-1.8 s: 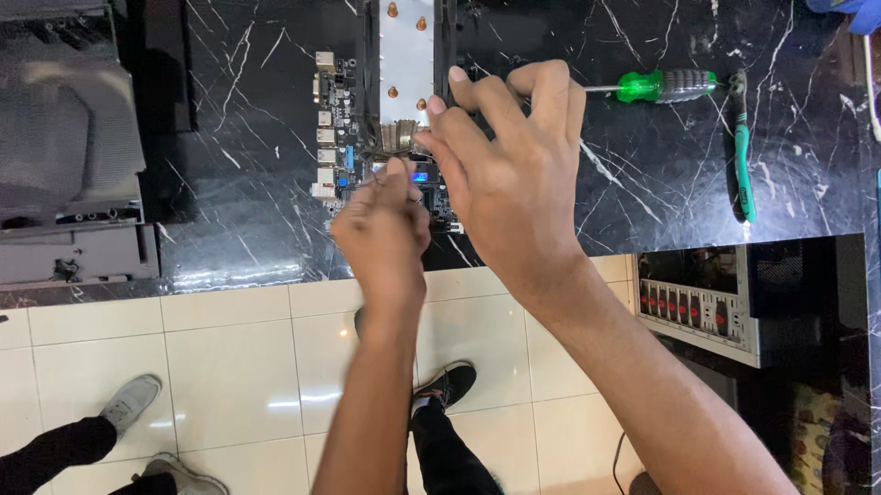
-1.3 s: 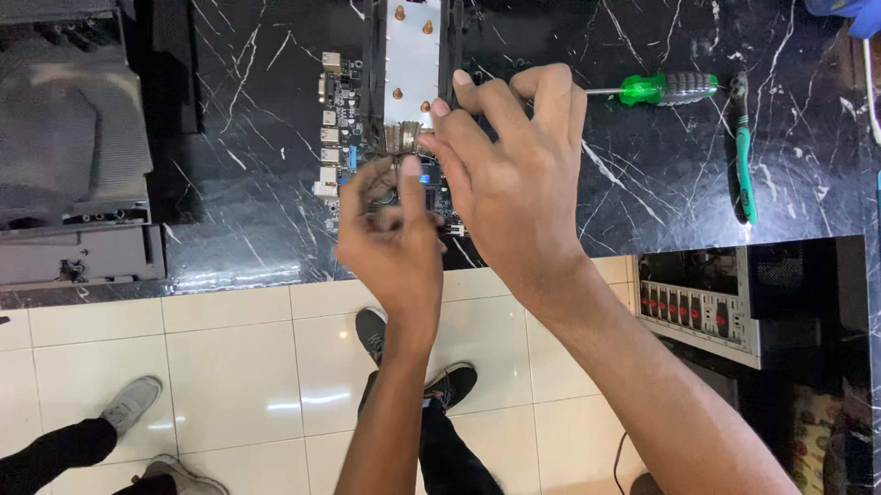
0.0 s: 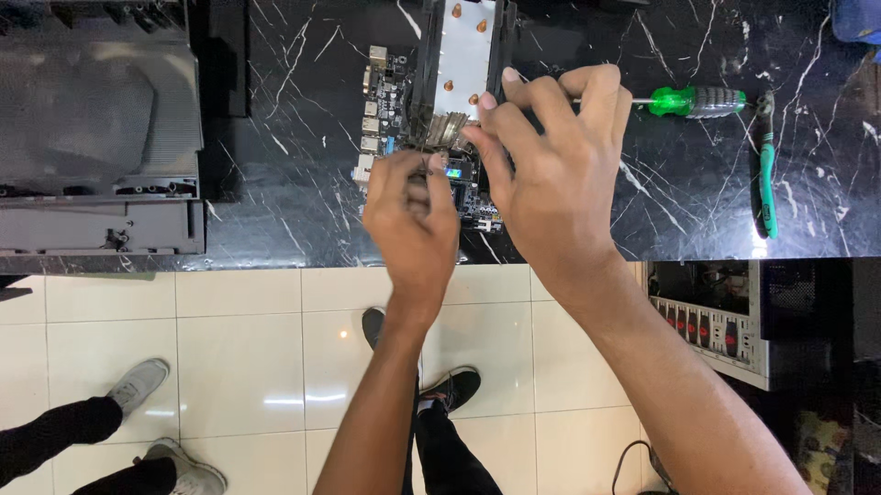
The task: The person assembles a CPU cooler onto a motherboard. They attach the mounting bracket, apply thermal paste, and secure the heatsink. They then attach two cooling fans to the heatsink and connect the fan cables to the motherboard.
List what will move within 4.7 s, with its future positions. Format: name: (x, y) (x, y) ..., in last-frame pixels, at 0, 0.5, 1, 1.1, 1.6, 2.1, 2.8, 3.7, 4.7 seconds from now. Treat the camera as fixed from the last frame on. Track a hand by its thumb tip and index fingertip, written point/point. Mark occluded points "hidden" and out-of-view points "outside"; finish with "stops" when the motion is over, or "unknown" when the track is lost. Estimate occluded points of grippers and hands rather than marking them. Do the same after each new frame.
left hand: (432, 163)/(438, 162) (422, 177)/(429, 175) (455, 184)/(449, 175) (447, 164)/(457, 165) (454, 166)/(452, 157) (466, 181)/(461, 165) (446, 155)/(435, 139) (424, 158)/(417, 154) outside
right hand: (463, 111)/(487, 109) (466, 104)/(490, 112) (464, 113)/(488, 110) (466, 110)/(489, 110) (465, 106)/(490, 111) (502, 133)/(529, 122) (475, 159)/(463, 157) (455, 145)/(467, 150) (429, 115)/(513, 25)

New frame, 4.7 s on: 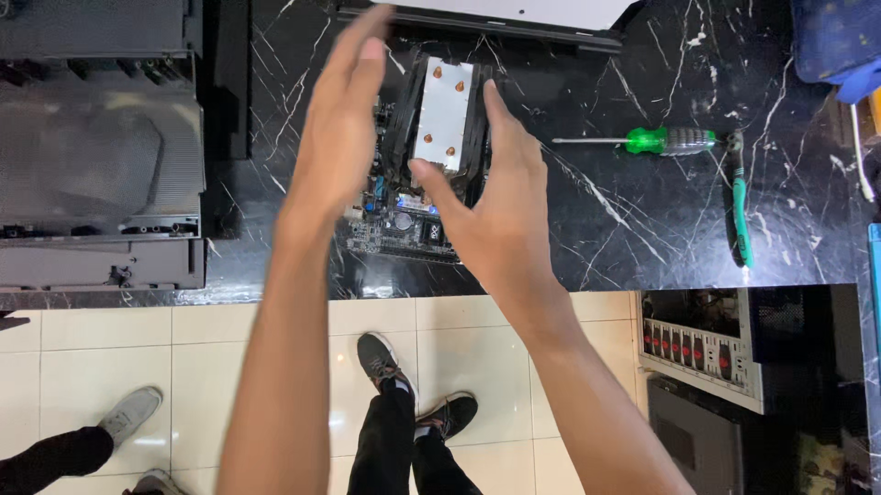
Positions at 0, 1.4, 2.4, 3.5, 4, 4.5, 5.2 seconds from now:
motherboard with tower heatsink: (429, 158) (414, 179) (406, 185) (419, 179) (416, 180) (415, 179) (406, 181)
black cooling fan with white blades: (401, 124) (434, 192) (427, 199) (447, 187) (444, 185) (446, 184) (431, 186)
black cooling fan: (476, 127) (402, 136) stops
left hand: (373, 44)/(388, 3) (398, 224)/(389, 204) (393, 222)/(390, 212) (383, 224)/(403, 232) (382, 243)/(391, 223) (392, 211)/(405, 239) (384, 235)/(375, 228)
right hand: (418, 166)/(492, 88) (411, 232)/(432, 196) (409, 215)/(425, 191) (417, 210)/(435, 202) (415, 210)/(434, 210) (417, 209)/(437, 208) (409, 212)/(430, 207)

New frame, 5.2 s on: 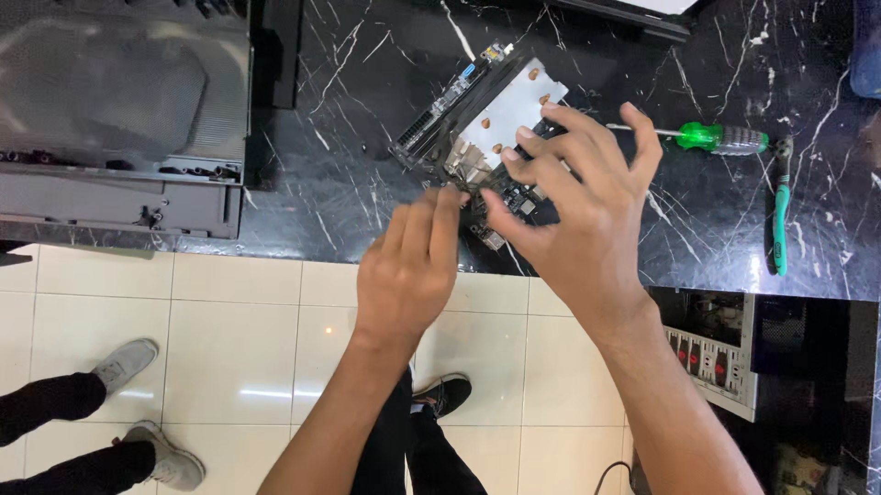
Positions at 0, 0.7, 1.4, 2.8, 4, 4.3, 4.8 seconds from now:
black cooling fan with white blades: (531, 148) (532, 149) (533, 147) (523, 151) (516, 157) stops
left hand: (458, 199)/(450, 191) (457, 198)/(463, 187) (460, 199)/(448, 204) (459, 190)/(454, 180) (449, 172)/(453, 167) (443, 177)/(458, 161) (444, 174)/(447, 149)

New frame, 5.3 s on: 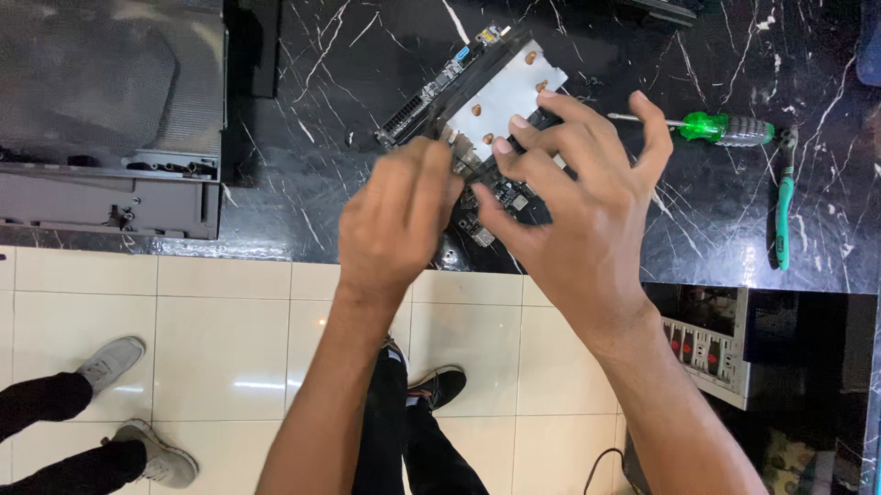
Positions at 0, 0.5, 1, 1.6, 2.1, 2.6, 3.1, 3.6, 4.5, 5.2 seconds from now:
motherboard with tower heatsink: (479, 135) (479, 134) (466, 135) (465, 136) (464, 139) (458, 134) (457, 130) (463, 124) (453, 126) (450, 131)
black cooling fan with white blades: (518, 143) (519, 139) (508, 139) (504, 143) (492, 156) (503, 140) (496, 140) (500, 132) (495, 138) (490, 142)
thin wire fan clip: hidden hidden hidden hidden (439, 160) (423, 152) (423, 150) (424, 145) hidden (384, 159)
left hand: (450, 167)/(441, 145) (446, 174)/(444, 150) (416, 149)/(415, 170) (413, 160)/(416, 150) (413, 159)/(416, 151) (392, 158)/(402, 147) (405, 154)/(412, 149) (404, 145)/(418, 141) (394, 148)/(399, 133) (357, 150)/(370, 154)
right hand: (478, 172)/(502, 174) (479, 172)/(498, 172) (469, 172)/(483, 175) (466, 171)/(484, 179) (468, 181)/(472, 158) (444, 150)/(438, 174) (444, 142)/(438, 158) (437, 140)/(442, 158) (447, 146)/(440, 159) (435, 160)/(432, 171)

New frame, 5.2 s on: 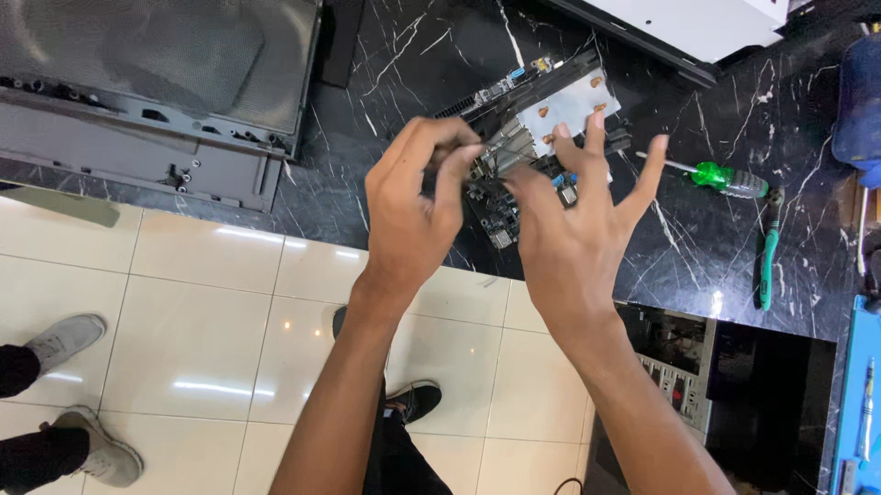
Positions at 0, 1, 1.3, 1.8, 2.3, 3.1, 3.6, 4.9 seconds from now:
motherboard with tower heatsink: (530, 140) (532, 147) (532, 147) (532, 147) (533, 150) (564, 144) (525, 201) (513, 237)
black cooling fan with white blades: (571, 154) (574, 175) (575, 172) (572, 170) (557, 177) (556, 201) (552, 169) (542, 191)
thin wire fan clip: (487, 154) (496, 170) (499, 173) (503, 176) (509, 175) hidden hidden (516, 196)
left hand: (465, 142)/(474, 148) (456, 163)/(468, 145) (471, 190)/(472, 163) (495, 181)/(497, 172) (496, 182)/(497, 179) (498, 203)/(501, 211) (484, 199)/(490, 194) (491, 214)/(475, 220)
right hand: (514, 164)/(511, 173) (522, 201)/(655, 149) (526, 193)/(635, 136) (525, 188)/(625, 127) (520, 180)/(552, 139) (551, 191)/(564, 149) (525, 211)/(556, 164) (521, 237)/(540, 206)

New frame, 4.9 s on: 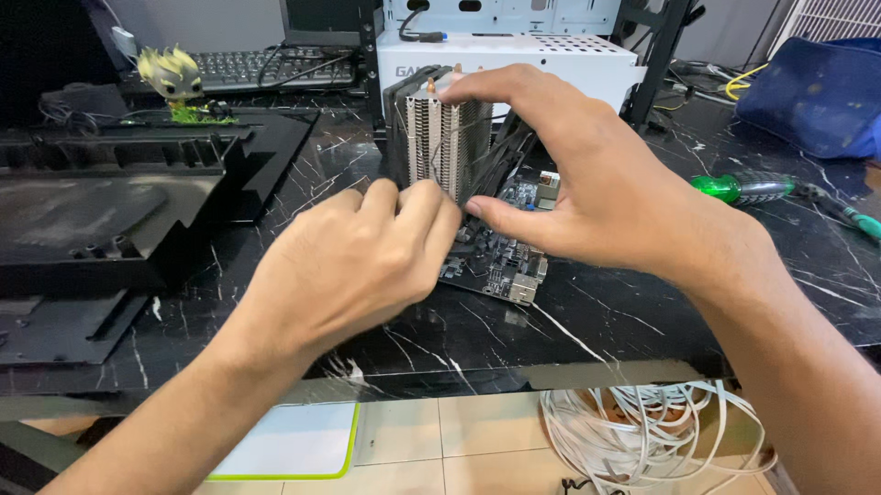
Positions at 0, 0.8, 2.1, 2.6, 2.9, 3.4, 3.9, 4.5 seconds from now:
motherboard with tower heatsink: (465, 213) (454, 214) (434, 225) (434, 224) (434, 224) (434, 224) (439, 221) (461, 242)
black cooling fan with white blades: (501, 162) (501, 162) (501, 162) (501, 162) (481, 197) (478, 208) (505, 193) (506, 186)
thin wire fan clip: (440, 158) (435, 183) (406, 180) (402, 181) (402, 182) hidden hidden hidden
left hand: (424, 205)/(414, 235) (400, 202)/(410, 222) (387, 196)/(396, 209) (378, 172)/(383, 172) (376, 179)/(385, 177) (353, 165)/(383, 166) (374, 160)/(391, 166) (475, 167)/(422, 199)
right hand: (476, 205)/(448, 95) (471, 208)/(440, 103) (441, 222)/(413, 110) (452, 233)/(417, 130) (485, 203)/(465, 164) (496, 209)/(499, 195) (534, 204)/(537, 195) (523, 187)/(520, 181)

